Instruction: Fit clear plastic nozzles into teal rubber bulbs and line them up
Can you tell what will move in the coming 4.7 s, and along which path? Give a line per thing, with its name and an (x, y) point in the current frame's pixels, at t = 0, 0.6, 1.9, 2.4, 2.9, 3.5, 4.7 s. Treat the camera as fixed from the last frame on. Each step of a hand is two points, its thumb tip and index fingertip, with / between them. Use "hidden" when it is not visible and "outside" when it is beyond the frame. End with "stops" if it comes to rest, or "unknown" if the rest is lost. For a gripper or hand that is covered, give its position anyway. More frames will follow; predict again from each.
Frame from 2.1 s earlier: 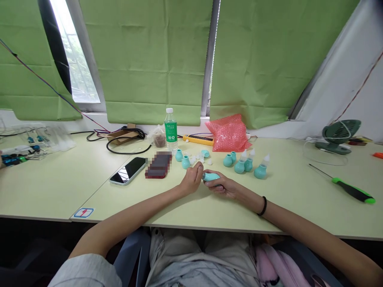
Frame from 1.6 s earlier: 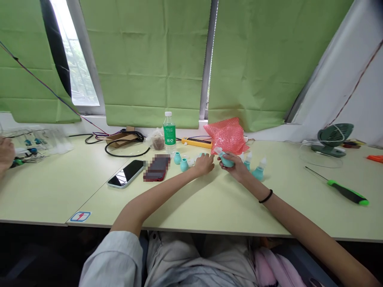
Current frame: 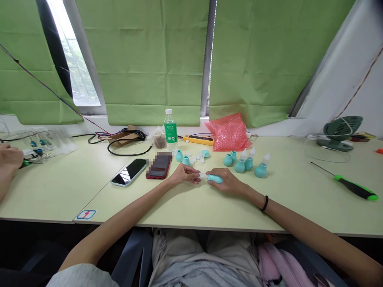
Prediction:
teal rubber bulb: (215, 179) (216, 177) (215, 149) (218, 153) stops
teal rubber bulb: (206, 154) (206, 154) (206, 154) (206, 154) (210, 155) stops
clear plastic nozzle base: (206, 177) (205, 175) (216, 142) (219, 147) stops
translucent nozzle tip: (201, 175) (201, 174) (216, 138) (219, 143) stops
clear plastic nozzle base: hidden hidden hidden hidden (201, 163) (209, 169) (218, 164)
left hand: (200, 175)/(202, 173) (200, 172)/(201, 174) (216, 140)/(214, 139) (210, 147)/(208, 144) (206, 159)/(209, 152) (205, 172)/(216, 156) (198, 163)/(203, 160)
right hand: (210, 182)/(205, 177) (208, 181)/(205, 175) (210, 175)/(208, 174) (209, 179)/(208, 179) (209, 177)/(208, 178) (210, 175)/(208, 167) (218, 165)/(213, 161)

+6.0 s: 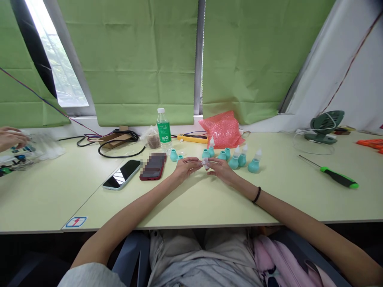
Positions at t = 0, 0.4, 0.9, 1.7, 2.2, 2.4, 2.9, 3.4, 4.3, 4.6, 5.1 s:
left hand: (199, 163)/(197, 160) (199, 163)/(197, 159) (200, 164)/(198, 163) (206, 169)/(196, 174) (200, 165)/(197, 165) (200, 165)/(197, 163) (201, 165)/(200, 160) (201, 170)/(203, 156) (204, 173)/(198, 151) (202, 173)/(200, 151) (207, 175)/(201, 151)
right hand: (208, 164)/(206, 160) (207, 166)/(207, 162) (207, 165)/(209, 163) (207, 166)/(208, 165) (206, 169)/(207, 167) (205, 172)/(206, 169) (206, 168)/(206, 165) (206, 166)/(207, 164) (207, 167)/(211, 163) (208, 164)/(210, 163) (209, 164)/(209, 163)

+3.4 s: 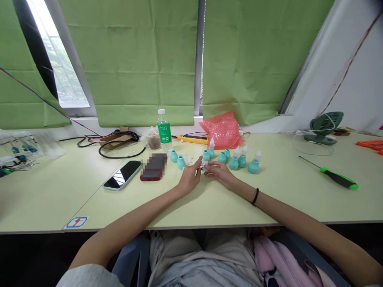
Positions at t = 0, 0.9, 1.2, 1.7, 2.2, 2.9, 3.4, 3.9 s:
left hand: (202, 171)/(203, 157) (204, 174)/(199, 152) (203, 174)/(200, 151) (207, 175)/(201, 152) (204, 165)/(203, 159) (206, 168)/(208, 162) (207, 169)/(207, 164) (210, 171)/(210, 168)
right hand: (207, 167)/(207, 165) (207, 168)/(211, 164) (208, 165)/(210, 164) (210, 165)/(209, 164) (207, 168)/(204, 165) (208, 169)/(203, 166) (222, 151)/(222, 151) (219, 160)/(217, 151)

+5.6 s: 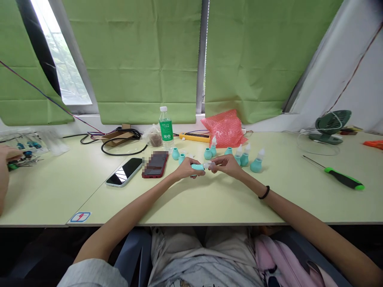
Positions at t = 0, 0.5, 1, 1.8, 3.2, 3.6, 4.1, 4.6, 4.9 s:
teal rubber bulb: (197, 167) (197, 169) (200, 171) (178, 159) (188, 177) (190, 178) (188, 175) (190, 178) (193, 181)
clear plastic nozzle base: (210, 166) (207, 169) (207, 172) (185, 156) (196, 176) (198, 175) (197, 175) (199, 176) (200, 178)
translucent nozzle tip: hidden hidden hidden (187, 169) (202, 177) (203, 173) (202, 175) stops
left hand: (205, 173)/(202, 173) (204, 177)/(201, 177) (205, 177)/(200, 177) (184, 160)/(183, 165) (198, 178)/(195, 178) (200, 181)/(197, 181) (198, 178)/(196, 180) (200, 181)/(196, 180) (201, 182)/(198, 178)
right hand: (211, 168)/(209, 163) (210, 174)/(206, 168) (209, 174)/(206, 173) (191, 172)/(187, 162) (205, 179)/(201, 174) (205, 176)/(200, 169) (206, 179)/(201, 173) stops

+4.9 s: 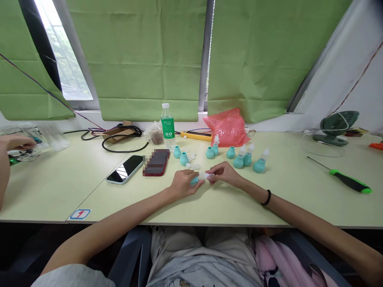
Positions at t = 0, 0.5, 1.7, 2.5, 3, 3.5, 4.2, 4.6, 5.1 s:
teal rubber bulb: (194, 180) (194, 177) (222, 158) stops
clear plastic nozzle base: (202, 177) (201, 172) (224, 149) stops
translucent nozzle tip: (206, 176) (205, 170) (225, 144) stops
left hand: (203, 181)/(200, 177) (203, 178)/(200, 172) (189, 156)/(194, 153) (178, 164)/(186, 164) (193, 159)/(197, 160) unknown
right hand: (210, 179)/(205, 174) (208, 170)/(205, 171) (219, 144)/(221, 136) (202, 172)/(200, 171) (206, 174)/(200, 169) (204, 174)/(202, 172) (203, 173)/(201, 172) stops

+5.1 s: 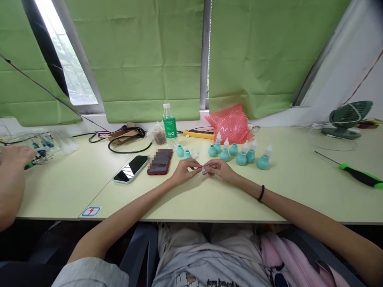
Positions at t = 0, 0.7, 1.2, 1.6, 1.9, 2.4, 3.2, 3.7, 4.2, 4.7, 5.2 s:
teal rubber bulb: (187, 155) (187, 155) (187, 155) (187, 155) (187, 155) (187, 155) (187, 156) (212, 170) (212, 173) stops
clear plastic nozzle base: (203, 170) (204, 169) (203, 167) (201, 169) (199, 170) (199, 170) (186, 146) (197, 162) (202, 172) (205, 177) (208, 176)
left hand: (203, 169)/(204, 169) (204, 171)/(205, 167) (202, 166)/(203, 163) (203, 170)/(206, 167) (203, 169)/(203, 168) (203, 172)/(204, 169) (188, 149)/(189, 141) (196, 165)/(197, 158) (200, 175)/(205, 171) (204, 181)/(209, 175) (205, 179)/(209, 174)
right hand: (206, 168)/(204, 168) (206, 167)/(204, 168) (206, 169)/(204, 164) (205, 172)/(204, 165) (206, 169)/(206, 163) (207, 168)/(204, 167) (185, 159)/(189, 154) (213, 173)/(210, 166) (212, 175)/(211, 170) (214, 177)/(211, 173) (211, 181)/(211, 177)

